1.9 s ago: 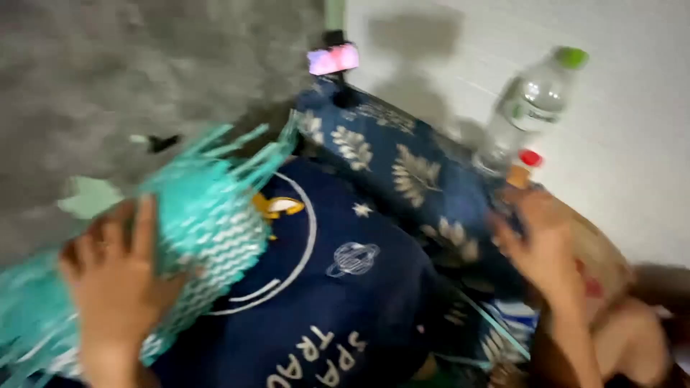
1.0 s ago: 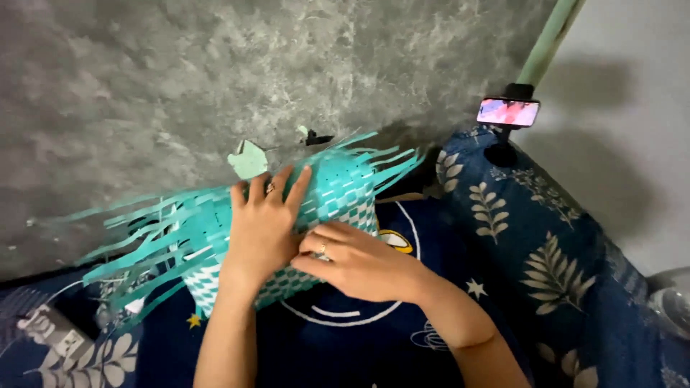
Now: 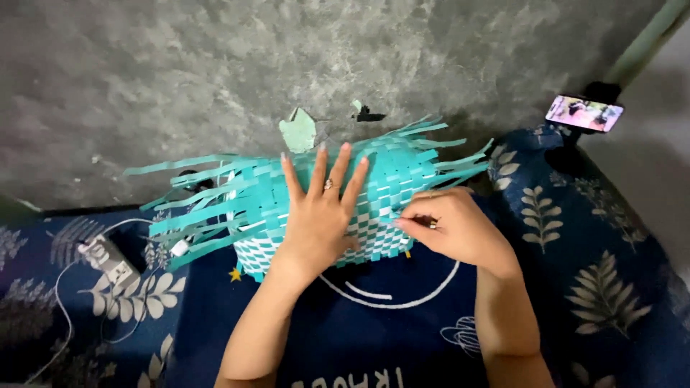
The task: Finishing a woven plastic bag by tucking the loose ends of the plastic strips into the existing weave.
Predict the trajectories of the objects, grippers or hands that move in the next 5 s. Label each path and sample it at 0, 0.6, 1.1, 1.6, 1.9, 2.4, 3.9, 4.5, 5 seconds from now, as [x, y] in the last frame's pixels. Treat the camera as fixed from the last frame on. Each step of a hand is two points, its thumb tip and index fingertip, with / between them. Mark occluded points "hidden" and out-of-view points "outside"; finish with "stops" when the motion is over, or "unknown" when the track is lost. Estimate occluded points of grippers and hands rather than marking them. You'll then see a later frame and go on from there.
left hand: [353, 248]/[367, 160] [353, 241]/[367, 159] [350, 235]/[368, 158] [352, 238]/[371, 159] [351, 238]/[367, 157] [341, 246]/[371, 172] [342, 200]/[366, 154] [341, 249]/[359, 169] [348, 248]/[354, 166]
right hand: [401, 217]/[406, 232] [399, 213]/[410, 230] [385, 212]/[399, 223] [387, 219]/[402, 222] [372, 214]/[391, 217] [359, 228]/[377, 237] [347, 260]/[351, 258] [361, 293]/[351, 283] [386, 222]/[402, 242]

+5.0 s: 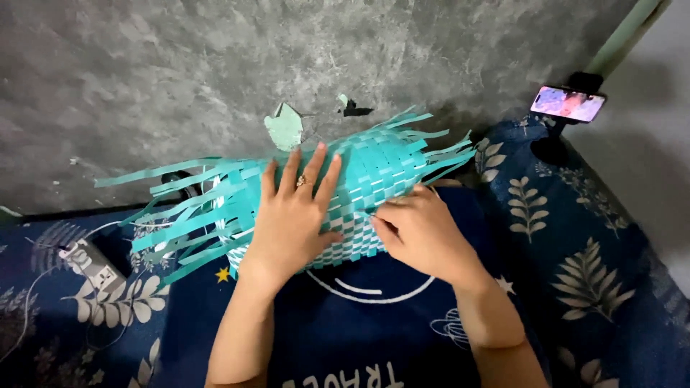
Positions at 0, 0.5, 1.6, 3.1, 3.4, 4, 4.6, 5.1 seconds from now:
left hand: [336, 242]/[339, 159] [333, 240]/[340, 158] [334, 240]/[354, 171] [316, 195]/[343, 147] [318, 205]/[360, 156] [329, 234]/[318, 159] [332, 230]/[327, 154] [316, 238]/[325, 155]
right hand: [373, 214]/[390, 234] [359, 214]/[375, 234] [323, 225]/[349, 229] [336, 242]/[327, 244] [342, 244]/[351, 247] [342, 269]/[340, 267] [361, 219]/[379, 226] [363, 210]/[385, 230]

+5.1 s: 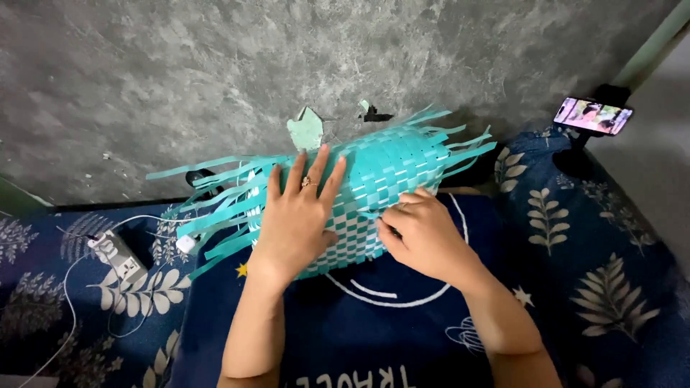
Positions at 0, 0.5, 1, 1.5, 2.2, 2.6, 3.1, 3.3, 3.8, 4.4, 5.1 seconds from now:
teal and white woven plastic bag: [345, 200] [346, 201] [348, 202] [343, 204] [342, 206] [343, 210] [339, 213] [337, 210] [340, 214] [344, 220] [344, 205]
left hand: [330, 242]/[343, 161] [334, 238]/[346, 163] [342, 241]/[352, 164] [341, 242]/[356, 164] [341, 244]/[327, 230] [341, 239]/[338, 227] [276, 270]/[270, 277] [292, 286]/[260, 301] [277, 340]/[270, 340] [275, 294]/[278, 288] [282, 255]/[272, 251]
right hand: [379, 217]/[400, 238] [374, 211]/[392, 230] [374, 222]/[387, 231] [360, 241]/[375, 231] [350, 221]/[369, 226] [341, 233]/[330, 205] [334, 245]/[328, 199] [332, 252]/[328, 199] [351, 250]/[354, 173] [397, 227]/[389, 163] [409, 199]/[415, 140]

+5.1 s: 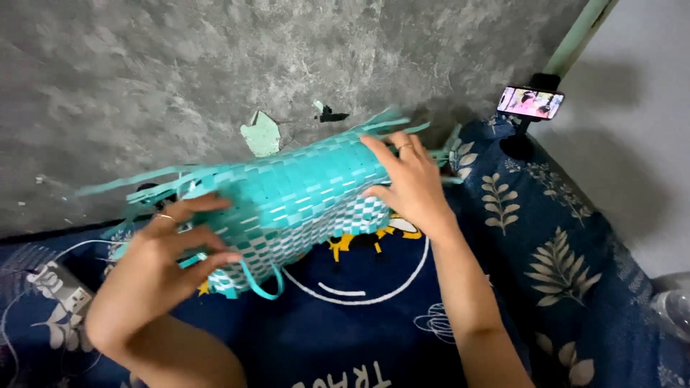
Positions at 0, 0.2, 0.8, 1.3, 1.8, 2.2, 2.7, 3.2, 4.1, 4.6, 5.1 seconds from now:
teal and white woven plastic bag: [300, 207] [314, 201] [327, 202] [327, 210] [322, 192] stops
left hand: [237, 266]/[226, 264] [265, 279]/[253, 274] [296, 312]/[297, 310] [316, 259]/[295, 263] [296, 239]/[313, 173] [294, 236]/[309, 168] [295, 244]/[310, 177] [299, 249]/[314, 189] [291, 241]/[312, 190] [289, 239]/[307, 188] [298, 246]/[310, 186]
right hand: [366, 195]/[365, 137] [389, 196]/[389, 132] [322, 303]/[301, 281] [363, 266]/[332, 255] [343, 221]/[357, 233] [338, 206]/[356, 226] [346, 216]/[361, 237] [339, 216]/[352, 240] [348, 220]/[353, 233] [329, 217]/[340, 236] [337, 226]/[343, 235]

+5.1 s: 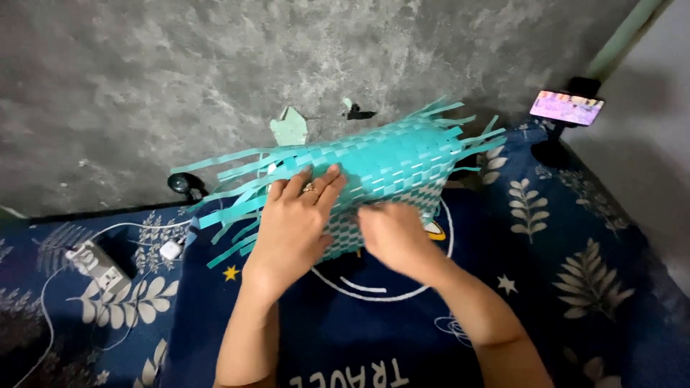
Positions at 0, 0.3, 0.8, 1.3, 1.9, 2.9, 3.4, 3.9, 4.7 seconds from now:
left hand: [325, 237]/[341, 179] [330, 232]/[338, 174] [337, 249]/[335, 210] [336, 242]/[329, 231] [301, 319]/[287, 322] [327, 257]/[330, 177] [318, 231]/[333, 170] [318, 232]/[333, 171] [308, 235]/[331, 170]
right hand: [363, 220]/[368, 230] [357, 211]/[368, 223] [361, 222]/[376, 233] [343, 239]/[335, 199] [334, 243]/[327, 196] [350, 235]/[353, 241] [364, 226]/[378, 240] [357, 226]/[373, 241] [348, 226]/[365, 246]

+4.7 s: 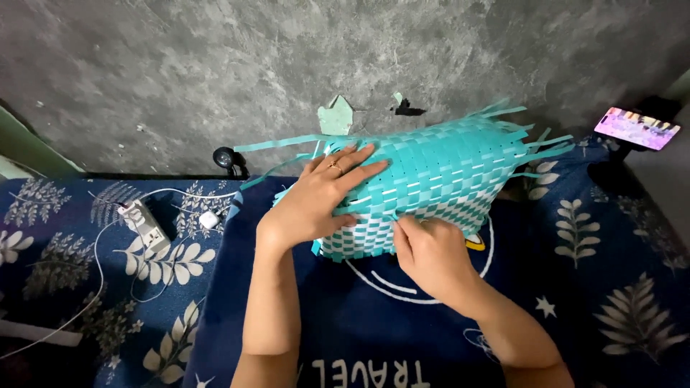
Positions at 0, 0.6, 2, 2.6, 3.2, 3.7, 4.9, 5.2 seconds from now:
teal and white woven plastic bag: [408, 186] [410, 189] [411, 190] [413, 185] [421, 190] [423, 194] [410, 195] [405, 197]
left hand: [353, 225]/[388, 164] [356, 224]/[389, 164] [352, 222]/[393, 162] [358, 214]/[388, 161] [361, 215]/[392, 167] [359, 223]/[388, 169] [338, 223]/[349, 144] [323, 220]/[333, 148]
right hand: [395, 222]/[410, 245] [386, 219]/[396, 240] [387, 214]/[387, 221] [381, 206]/[385, 216] [371, 216]/[380, 231] [328, 310]/[339, 311] [513, 159]/[520, 134] [496, 171]/[521, 161]

